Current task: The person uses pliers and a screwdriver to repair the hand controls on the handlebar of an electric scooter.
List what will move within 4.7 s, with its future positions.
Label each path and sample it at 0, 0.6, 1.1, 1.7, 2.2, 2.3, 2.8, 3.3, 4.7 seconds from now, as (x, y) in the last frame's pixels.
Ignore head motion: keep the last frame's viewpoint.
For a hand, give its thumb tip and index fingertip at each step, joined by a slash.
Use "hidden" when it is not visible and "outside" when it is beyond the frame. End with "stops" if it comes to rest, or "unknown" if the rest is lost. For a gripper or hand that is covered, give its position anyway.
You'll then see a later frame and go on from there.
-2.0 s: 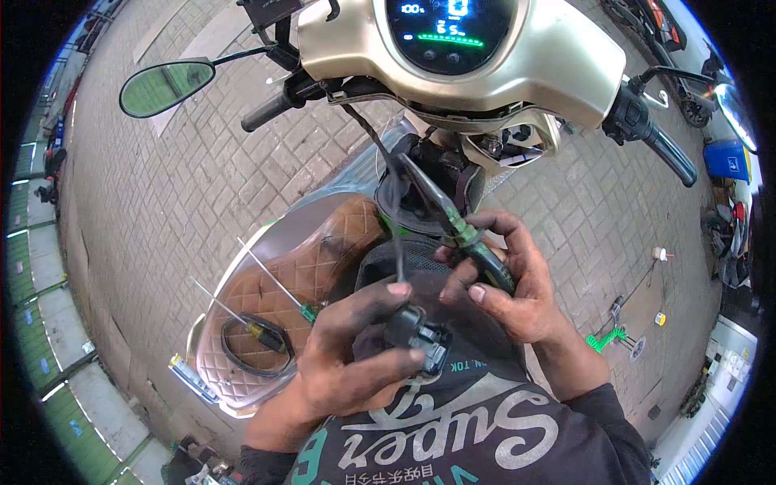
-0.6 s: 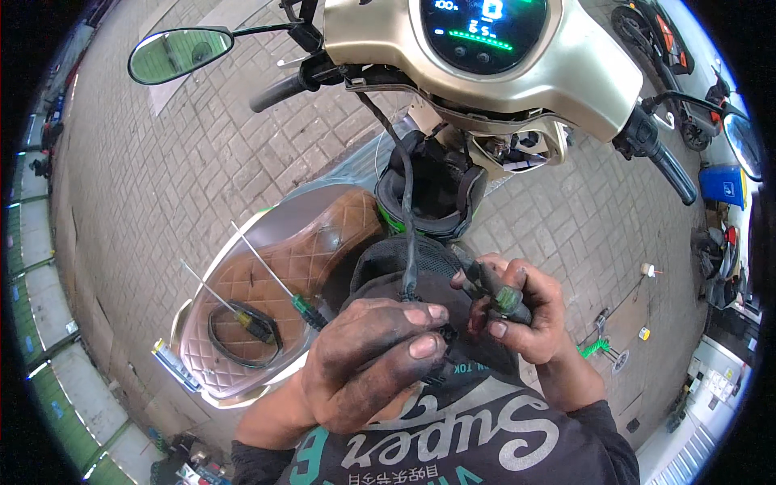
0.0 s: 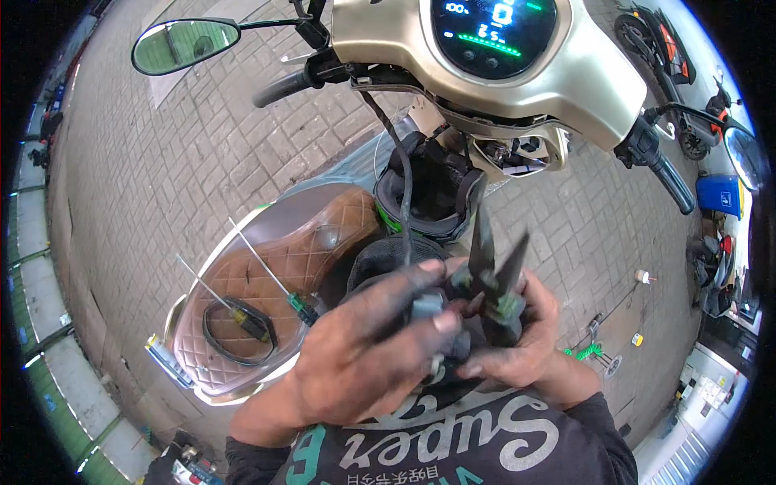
green-handled needle-nose pliers: (495, 291) (502, 276) (512, 240) (520, 241) (521, 329) (519, 334) (516, 344) (517, 351) (480, 363)
black wired handlebar switch assembly: (436, 330) (437, 339) (453, 359) (445, 360) (424, 366) (422, 369) (411, 378) (414, 392) (366, 325)
left hand: (429, 345)/(456, 312) (423, 353)/(433, 265) (364, 301)/(426, 264) (360, 283)/(387, 269) (333, 332)/(377, 293) (338, 324)/(374, 298) (348, 358)/(353, 318) (356, 378)/(353, 336) (308, 271)/(337, 261)
right hand: (454, 371)/(485, 309) (455, 356)/(487, 300) (489, 321)/(485, 266) (502, 321)/(497, 268) (545, 349)/(563, 331) (547, 345)/(565, 335) (553, 360)/(569, 349) (560, 367)/(580, 357) (520, 364)/(534, 345)

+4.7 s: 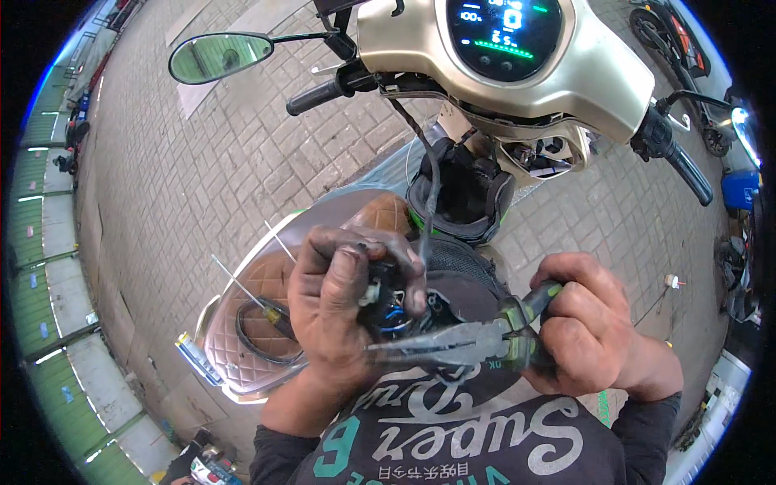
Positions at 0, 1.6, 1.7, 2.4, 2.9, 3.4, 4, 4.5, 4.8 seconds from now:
green-handled needle-nose pliers: (500, 338) (537, 222) (539, 214) (331, 266) (311, 268) (329, 269) stops
black wired handlebar switch assembly: (395, 303) (375, 356) (375, 360) (358, 346) (331, 344) (307, 330) (269, 297) (433, 316) (454, 314)
yellow-handled flathead screwdriver: (264, 307) (264, 307) (264, 307) (264, 307) (264, 307) (261, 298) (415, 278) (573, 269) (609, 251)
left hand: (344, 252)/(370, 246) (270, 291)/(319, 275) (270, 297)/(317, 280) (310, 325)/(312, 293) (292, 320)/(294, 295) (267, 298)/(273, 279) (205, 257)/(226, 251) (298, 247)/(355, 247) (309, 237)/(371, 237)
right hand: (543, 353)/(555, 330) (506, 289)/(523, 255) (508, 277)/(523, 247) (345, 280)/(342, 267) (322, 297)/(314, 285) (281, 328)/(281, 314) (476, 310)/(440, 281) (656, 290)/(649, 258) (682, 273)/(689, 231)

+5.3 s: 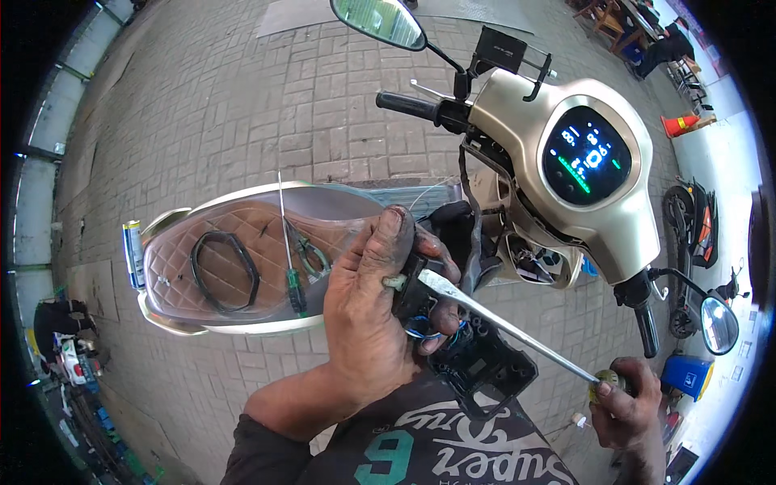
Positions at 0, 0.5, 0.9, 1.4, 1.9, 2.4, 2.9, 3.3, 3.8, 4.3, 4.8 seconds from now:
black wired handlebar switch assembly: (463, 346) (460, 292) (314, 234) (332, 273) (375, 298) (403, 348) hidden hidden hidden hidden (380, 261)
yellow-handled flathead screwdriver: (558, 359) (559, 332) (554, 305) (503, 273) (473, 243) (450, 245) (348, 207) (270, 274) (335, 275) (363, 200) (411, 120)
left hand: (375, 220)/(423, 252) (374, 199)/(414, 192) (314, 205)/(291, 180) (300, 231)/(301, 217) (350, 256)/(349, 258) (367, 309)/(369, 309) (384, 292)/(390, 282) (400, 298)/(408, 290) (383, 285)/(390, 274) (365, 273)/(380, 269) (335, 236)/(340, 221)
right hand: (595, 396)/(593, 388) (580, 383)/(592, 359) (562, 365)/(571, 339) (540, 338)/(542, 305) (532, 297)/(523, 260) (522, 299)/(504, 263) (453, 297)/(417, 238) (398, 325)/(341, 300) (427, 310)/(384, 285) (449, 263)/(422, 231) (480, 237)/(468, 194)

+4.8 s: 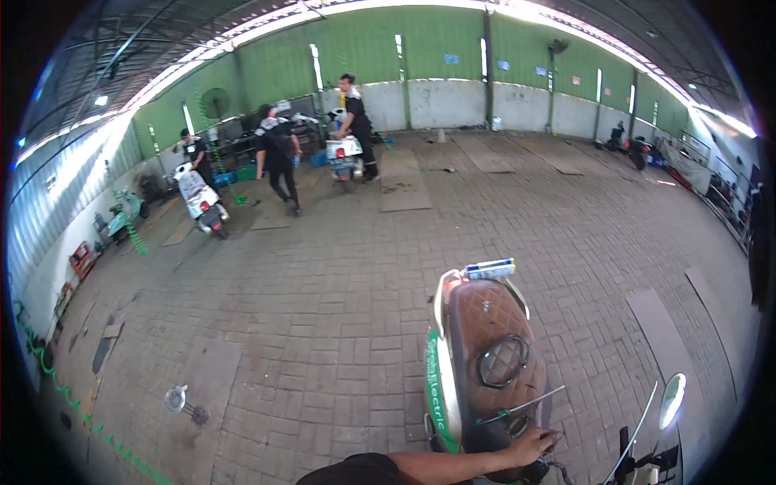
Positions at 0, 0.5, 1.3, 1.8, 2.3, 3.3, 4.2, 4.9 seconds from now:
black wired handlebar switch assembly: (537, 464) (555, 437) (589, 419) (568, 429) hidden hidden hidden hidden
yellow-handled flathead screwdriver: (630, 443) (608, 463) outside (591, 475) hidden hidden hidden (598, 355)
left hand: (557, 434)/(558, 435) (576, 408)/(578, 411) (598, 370)/(598, 413) (582, 401)/(585, 412) (574, 391)/(570, 388) (599, 397)/(591, 399) (549, 413)/(545, 419) (510, 446)/(500, 445)
right hand: outside outside outside outside outside/(582, 472) outside/(572, 478) outside/(605, 475) (574, 446)/(583, 434)

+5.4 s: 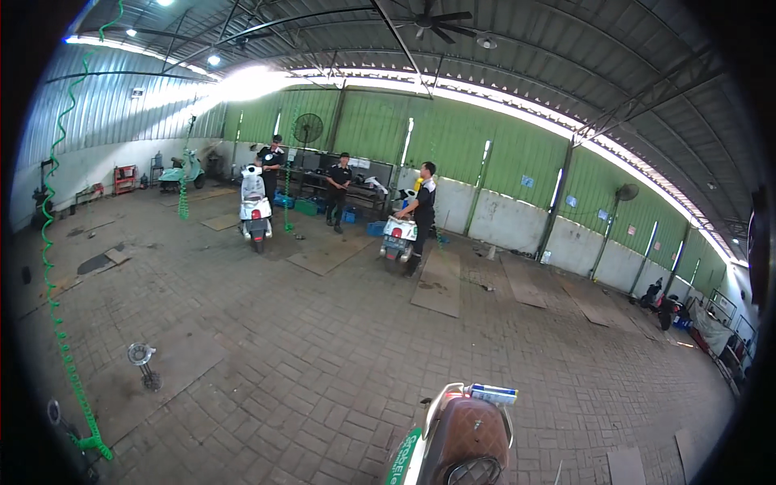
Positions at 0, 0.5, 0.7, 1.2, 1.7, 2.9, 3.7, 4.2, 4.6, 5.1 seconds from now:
yellow-handled flathead screwdriver: (558, 474) (557, 479) (520, 463) (428, 367) (441, 450) hidden hidden hidden hidden hidden
right hand: outside outside outside/(530, 482) (444, 415)/(469, 369) outside/(497, 464) unknown

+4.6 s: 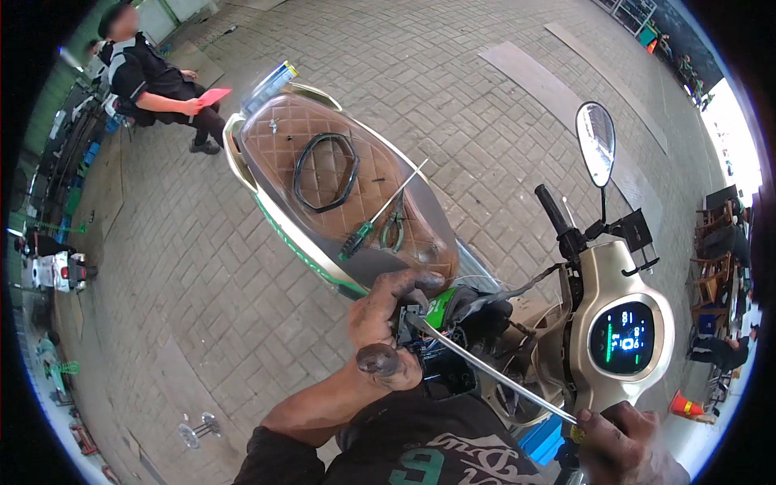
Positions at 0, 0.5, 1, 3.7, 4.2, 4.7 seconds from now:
black wired handlebar switch assembly: (434, 354) (433, 353) (432, 363) (431, 324) (460, 309) (456, 295)
left hand: (409, 348)/(422, 277) (370, 374)/(429, 267) (419, 347)/(430, 275) (431, 282)/(446, 275) (476, 273)/(482, 269) (461, 266)/(472, 258)
right hand: (589, 444)/(585, 407) (591, 423)/(583, 399) (591, 432)/(582, 407) unknown

